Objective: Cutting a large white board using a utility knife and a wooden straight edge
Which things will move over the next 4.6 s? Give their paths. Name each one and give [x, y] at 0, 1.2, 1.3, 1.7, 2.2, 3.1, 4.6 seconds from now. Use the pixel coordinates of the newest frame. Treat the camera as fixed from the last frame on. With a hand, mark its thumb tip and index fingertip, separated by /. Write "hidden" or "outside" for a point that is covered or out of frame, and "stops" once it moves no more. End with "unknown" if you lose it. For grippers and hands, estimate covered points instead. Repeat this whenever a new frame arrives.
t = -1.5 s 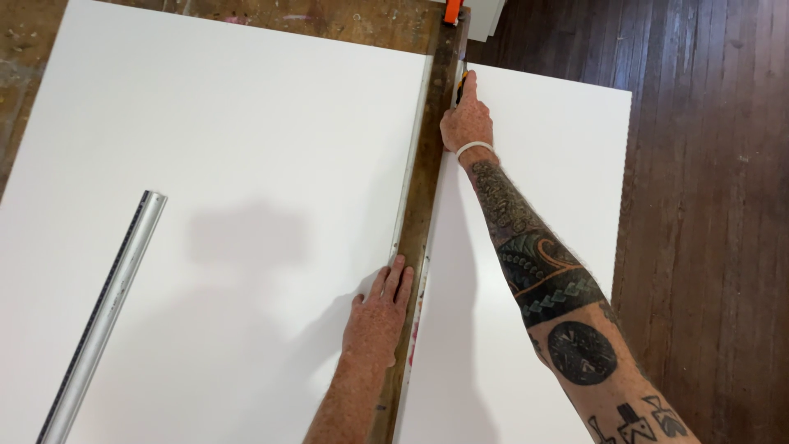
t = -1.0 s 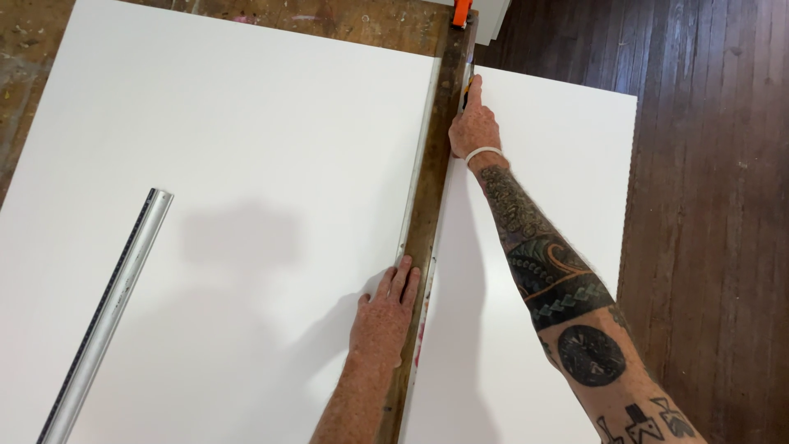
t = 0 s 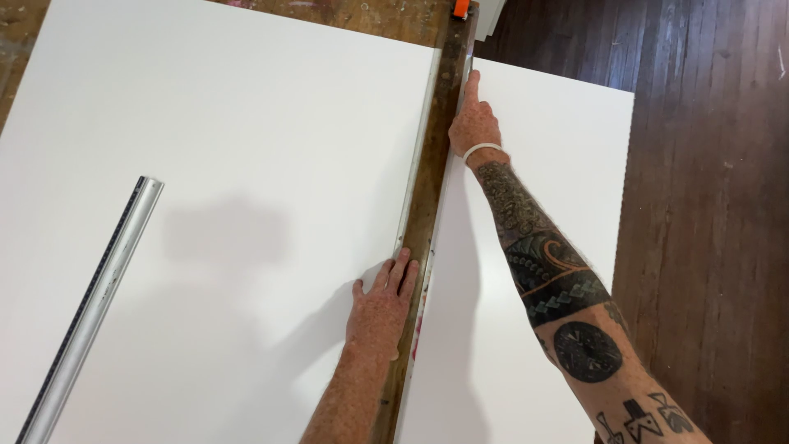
yellow and black utility knife: [467, 89] [464, 102] [464, 103] [462, 109] [461, 121] [455, 143] [464, 166]
right hand: [463, 119]/[477, 72] [461, 134]/[473, 88] [461, 137]/[474, 89] [460, 144]/[471, 97] [457, 148]/[471, 105] [450, 173]/[462, 128] [450, 207]/[468, 152]

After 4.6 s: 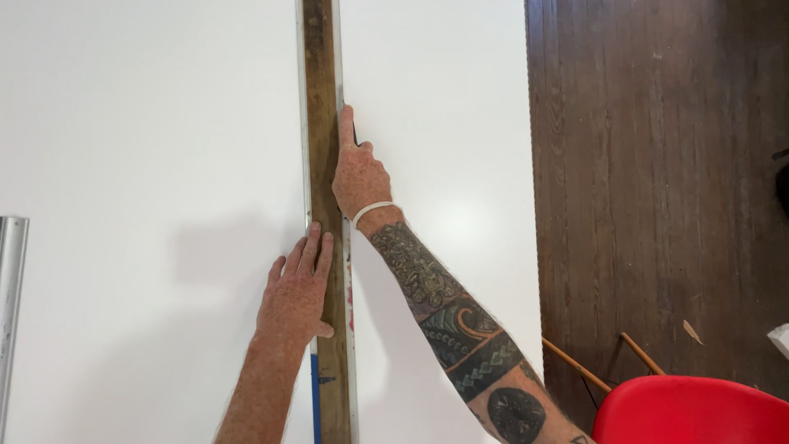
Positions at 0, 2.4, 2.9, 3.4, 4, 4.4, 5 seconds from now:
yellow and black utility knife: [349, 125] hidden hidden hidden [455, 220] [370, 116] [362, 103]
left hand: [323, 337]/[327, 238] [338, 355]/[337, 248] [341, 350]/[339, 250] [347, 346]/[346, 243] [348, 332]/[346, 233] [345, 324]/[337, 224] [348, 336]/[342, 232]

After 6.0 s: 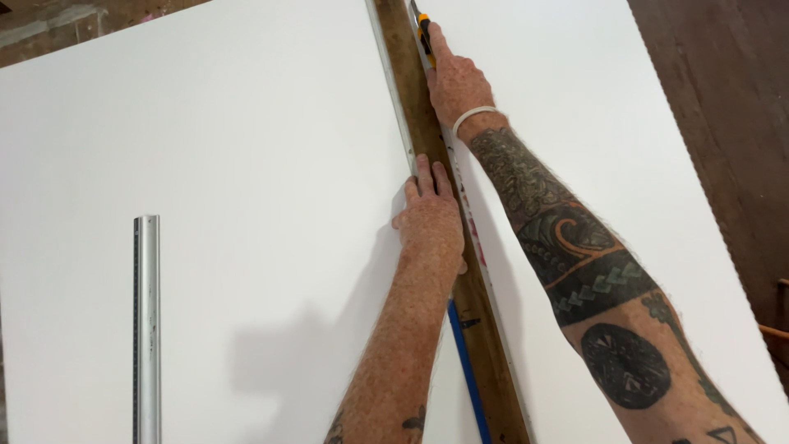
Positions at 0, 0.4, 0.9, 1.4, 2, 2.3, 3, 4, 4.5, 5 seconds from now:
yellow and black utility knife: [425, 36] [433, 46] [432, 57] [425, 73] [437, 81] [436, 89] [444, 111] [453, 155] [461, 171] [467, 189]
left hand: [467, 275]/[435, 165] [465, 277]/[436, 165] [461, 273]/[436, 164] [457, 274]/[428, 167] [454, 263]/[428, 156] [453, 259]/[428, 156] [453, 257]/[429, 154] [447, 257]/[429, 158] stops
right hand: [433, 73]/[436, 25] [440, 82]/[443, 33] [443, 95]/[443, 47] [436, 111]/[435, 63] [445, 122]/[442, 70] [447, 131]/[445, 79] [455, 155]/[453, 103] [467, 205]/[462, 149] [471, 219]/[469, 164] [477, 242]/[474, 186]

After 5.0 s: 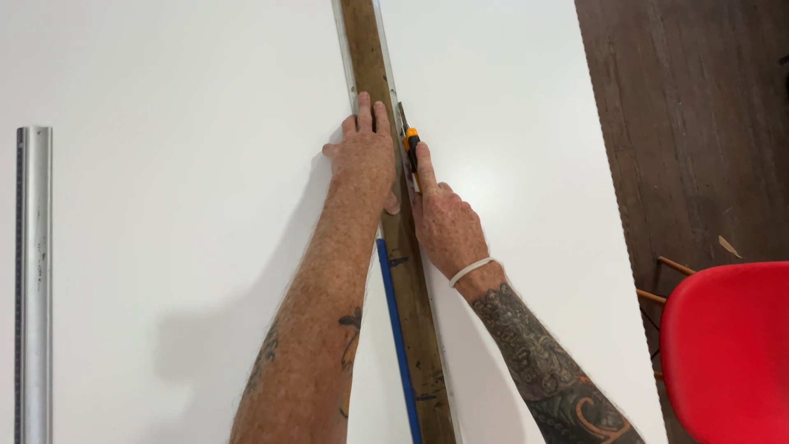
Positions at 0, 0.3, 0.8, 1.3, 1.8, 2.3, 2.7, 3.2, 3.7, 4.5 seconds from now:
yellow and black utility knife: [413, 148] [415, 167] [418, 191] [417, 190] [432, 190] [466, 184] [454, 177] [431, 170] [414, 170] [410, 171]
right hand: [419, 203]/[420, 146] [424, 222]/[423, 163] [426, 242]/[430, 191] [423, 240]/[425, 177] [434, 237]/[445, 170] [462, 229]/[476, 169] [452, 220]/[463, 162] [431, 216]/[441, 156] [415, 215]/[421, 158] [418, 215]/[416, 160]

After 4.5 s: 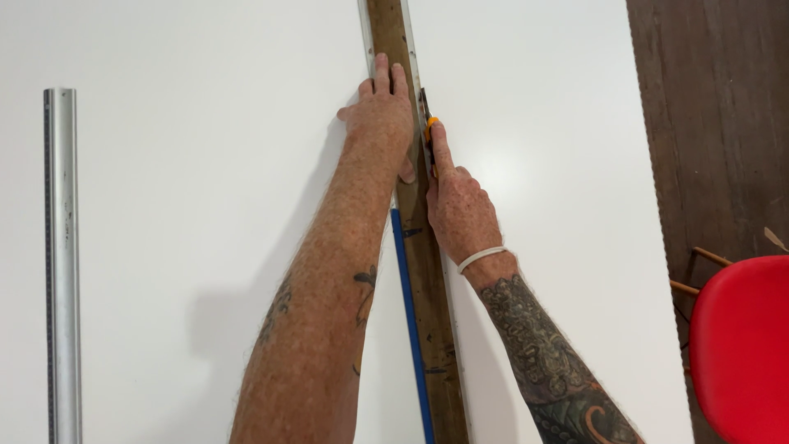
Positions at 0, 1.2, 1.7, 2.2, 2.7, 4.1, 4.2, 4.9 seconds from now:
yellow and black utility knife: [432, 138] [438, 174] [440, 190] [445, 217] [452, 254] [452, 262] [451, 260] [452, 277]
left hand: [413, 183]/[395, 66] [415, 185]/[398, 68] [414, 184]/[396, 66] [418, 185]/[402, 77] [419, 182]/[401, 81] [420, 357]/[427, 250] [417, 355]/[426, 251] [412, 347]/[428, 256]
right hand: [439, 185]/[439, 126] [444, 222]/[445, 163] [444, 237]/[445, 179] [452, 269]/[449, 204] [458, 305]/[454, 241] [456, 313]/[457, 249] [457, 314]/[457, 252] [457, 324]/[456, 265]

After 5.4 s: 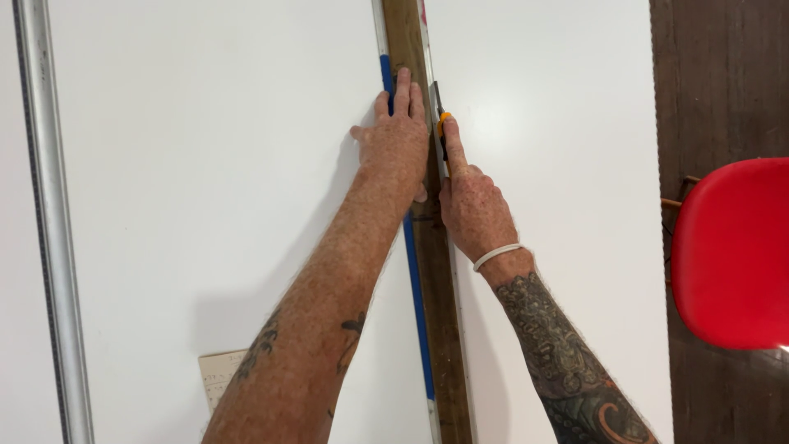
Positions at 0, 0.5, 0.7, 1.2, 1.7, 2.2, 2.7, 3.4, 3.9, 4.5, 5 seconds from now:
yellow and black utility knife: [445, 131] [446, 158] [448, 166] [453, 203] [458, 243] [463, 271] [466, 297] [474, 320] [475, 344] [474, 338] [479, 367]
left hand: [422, 206]/[410, 86] [424, 205]/[410, 86] [423, 205]/[411, 87] [424, 204]/[411, 85] [424, 206]/[411, 85] [425, 205]/[412, 85] [425, 204]/[414, 85] [425, 215]/[435, 157] [454, 358]/[452, 286] [446, 363]/[444, 265] [447, 367]/[444, 268]
right hand: [450, 187]/[450, 120] [455, 213]/[453, 148] [455, 222]/[455, 159] [455, 252]/[459, 193] [460, 292]/[465, 236] [463, 321]/[470, 266] [466, 347]/[473, 295] [483, 377]/[479, 315] [477, 385]/[482, 326] [475, 385]/[480, 328] [481, 415]/[483, 356]

